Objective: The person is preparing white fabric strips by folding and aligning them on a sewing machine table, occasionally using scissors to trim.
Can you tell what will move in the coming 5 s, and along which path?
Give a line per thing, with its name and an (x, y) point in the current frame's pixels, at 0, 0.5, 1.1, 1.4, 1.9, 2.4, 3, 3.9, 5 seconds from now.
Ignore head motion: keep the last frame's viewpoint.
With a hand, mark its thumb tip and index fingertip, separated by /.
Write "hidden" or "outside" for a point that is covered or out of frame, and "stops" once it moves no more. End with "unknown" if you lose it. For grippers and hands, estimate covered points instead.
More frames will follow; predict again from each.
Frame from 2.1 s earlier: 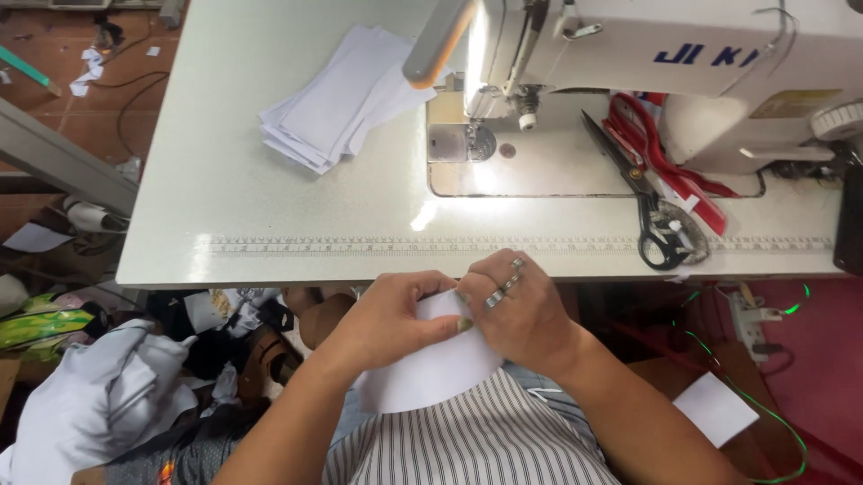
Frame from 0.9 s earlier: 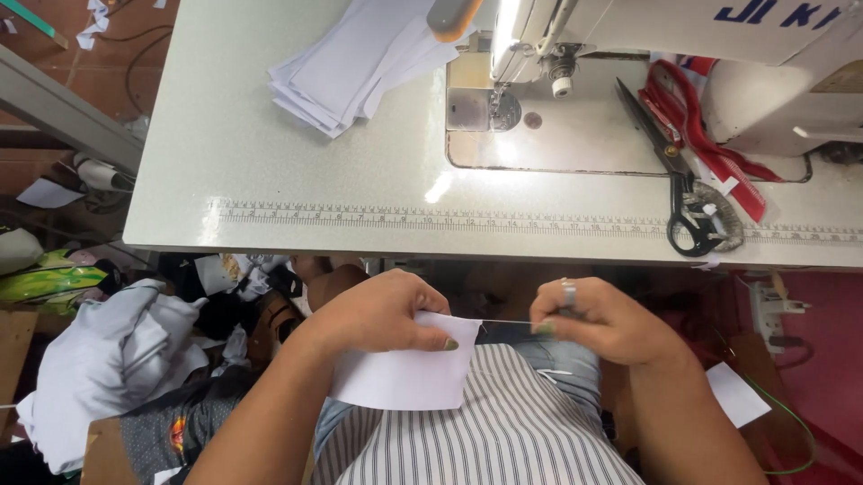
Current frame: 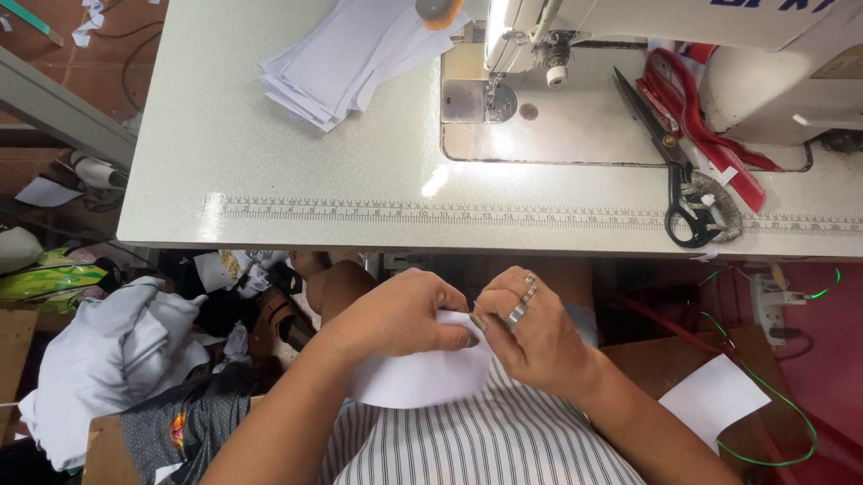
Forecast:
white fabric strip: (425, 368) (438, 372) (430, 356) (428, 362) (388, 356) (398, 359) (376, 343) (358, 362) (233, 380)
left hand: (466, 339)/(439, 340) (489, 353)/(498, 343) (465, 335)/(472, 314) (465, 345)/(471, 315) (413, 339)/(422, 316) (432, 338)/(398, 331) (360, 309)/(361, 301) (368, 324)/(372, 309) (227, 348)/(222, 355)
right hand: (485, 309)/(484, 319) (528, 334)/(522, 338) (582, 302)/(573, 277) (509, 299)/(503, 304) (548, 301)/(542, 306) (488, 323)/(475, 264) (430, 296)/(419, 266) (387, 297)/(383, 297) (503, 278)/(500, 280)

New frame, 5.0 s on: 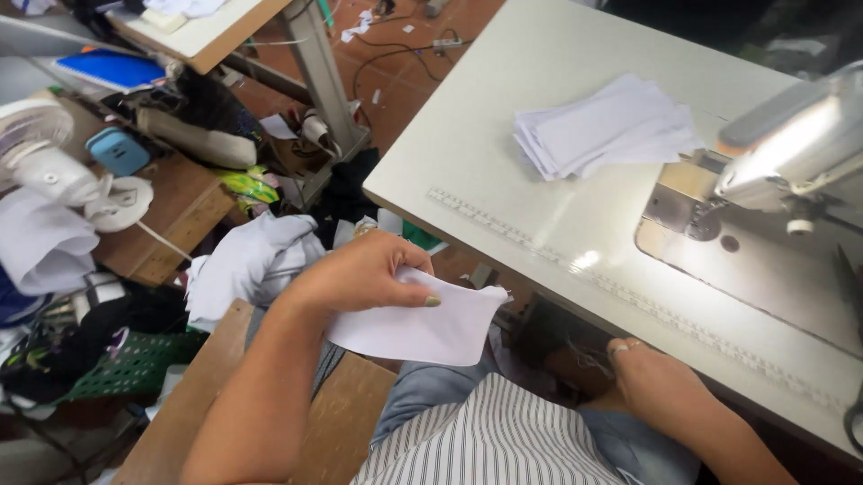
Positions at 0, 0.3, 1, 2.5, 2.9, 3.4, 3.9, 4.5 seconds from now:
white fabric strip: (421, 323) (475, 342) (493, 342) (465, 342) (528, 360) (533, 344) (536, 341) (531, 356)
left hand: (430, 298)/(422, 301) (481, 318)/(490, 299) (518, 324)/(519, 310) (470, 315)/(446, 311) (533, 343)/(538, 319) (542, 302)/(538, 299) (547, 321)/(540, 315) (550, 336)/(544, 328)
right hand: (628, 373)/(623, 373) (545, 323)/(532, 274) (541, 297)/(530, 296) (679, 385)/(671, 385) (563, 347)/(556, 349) (579, 333)/(563, 325) (634, 326)/(618, 327) (600, 347)/(597, 348)

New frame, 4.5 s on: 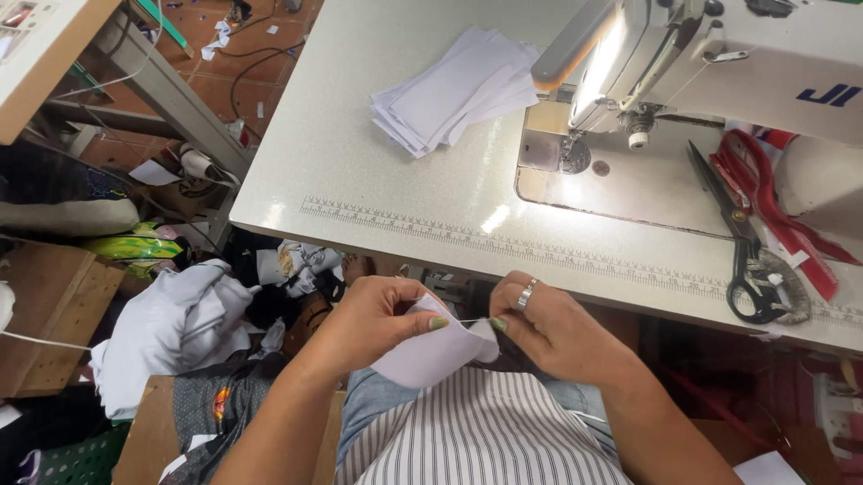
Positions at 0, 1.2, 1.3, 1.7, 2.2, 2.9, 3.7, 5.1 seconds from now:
white fabric strip: (434, 348) (424, 342) (426, 342) (424, 329) (418, 341) (422, 345) (436, 332) (447, 331)
left hand: (446, 321)/(443, 313) (431, 303)/(433, 296) (430, 298)/(434, 294) (423, 296)/(422, 289) (428, 310)/(425, 297) (412, 301)/(422, 284) (442, 303)/(443, 296) (445, 294)/(450, 295)
right hand: (495, 315)/(494, 316) (445, 308)/(436, 319) (448, 304)/(438, 316) (476, 285)/(457, 283) (456, 308)/(447, 307) (467, 320)/(470, 320) (465, 309)/(459, 325) (481, 332)/(478, 309)

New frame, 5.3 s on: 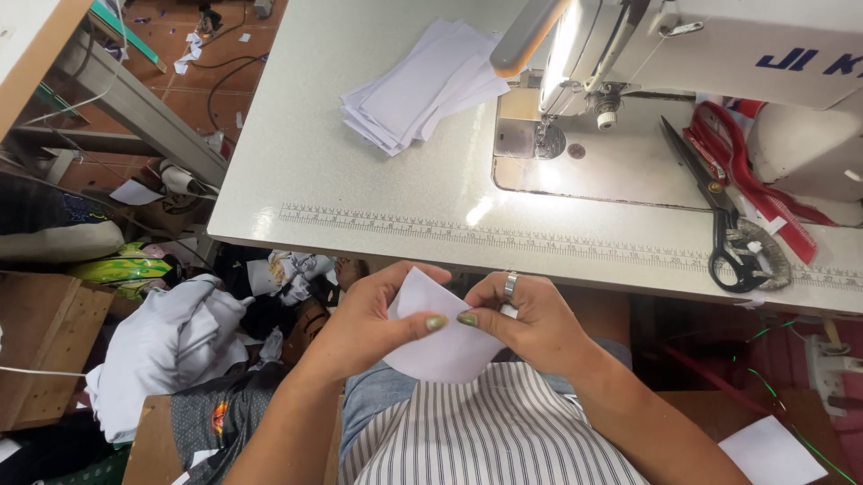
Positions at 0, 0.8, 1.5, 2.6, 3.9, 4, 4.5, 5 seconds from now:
white fabric strip: (441, 337) (436, 338) (425, 344) (420, 341) (429, 326) (430, 326) (444, 313) (425, 255)
left hand: (444, 319)/(444, 289) (442, 313)/(448, 309) (433, 318)/(438, 314) (416, 314)/(424, 311) (429, 297)/(433, 282) (432, 289)/(439, 288) (391, 252)/(400, 252) (382, 271)/(393, 254)
right hand: (466, 314)/(464, 311) (488, 302)/(476, 298) (473, 313)/(463, 315) (467, 324)/(462, 329) (459, 309)/(457, 322) (462, 307)/(459, 322) (502, 318)/(502, 306) (489, 228)/(488, 223)

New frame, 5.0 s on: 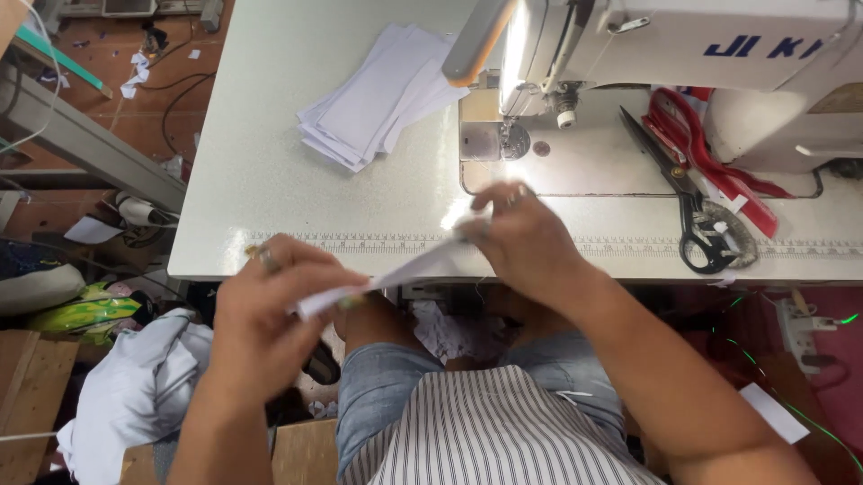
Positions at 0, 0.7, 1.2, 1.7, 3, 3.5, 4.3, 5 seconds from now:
white fabric strip: (398, 272) (462, 263) (468, 262) (469, 259) (478, 229) (483, 217) (476, 213) (481, 209)
left hand: (353, 296)/(362, 278) (481, 250)/(470, 204) (486, 254)/(494, 192) (480, 219)/(490, 194) (504, 201)/(503, 161) (507, 189)/(504, 150) (498, 190)/(501, 150) (503, 210)/(503, 164)
right hand: (461, 235)/(460, 230) (498, 202)/(480, 190) (493, 242)/(493, 227) (496, 242)/(492, 226) (534, 156)/(513, 145) (528, 143)/(521, 149) (498, 254)/(510, 223) (527, 215)/(519, 208)

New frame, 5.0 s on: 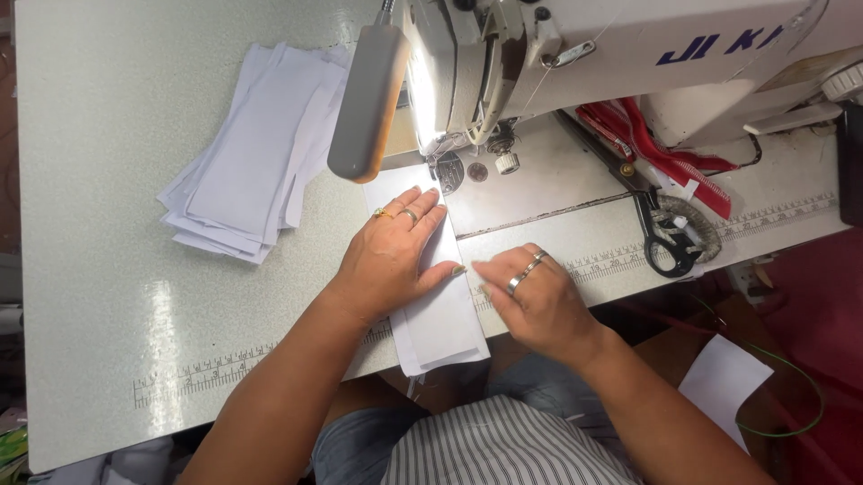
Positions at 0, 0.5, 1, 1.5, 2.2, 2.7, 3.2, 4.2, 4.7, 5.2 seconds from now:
white fabric strip: (429, 269) (428, 265) (424, 243) (417, 215) (415, 204) (414, 187) (409, 153) (352, 87) (338, 89) (243, 100)
left hand: (454, 266)/(440, 209) (449, 266)/(432, 207) (442, 243)/(426, 184) (433, 211)/(422, 163) (449, 261)/(437, 213) (444, 250)/(432, 198) (439, 222)/(432, 221) (400, 183)/(416, 175) (417, 191)/(404, 160) (339, 164)/(329, 132)
right hand: (486, 283)/(474, 273) (475, 318)/(470, 297) (470, 294)/(467, 274) (460, 260)/(455, 239) (491, 276)/(467, 273) (493, 267)/(467, 265) (485, 237)/(462, 235) (661, 158)/(634, 146) unknown

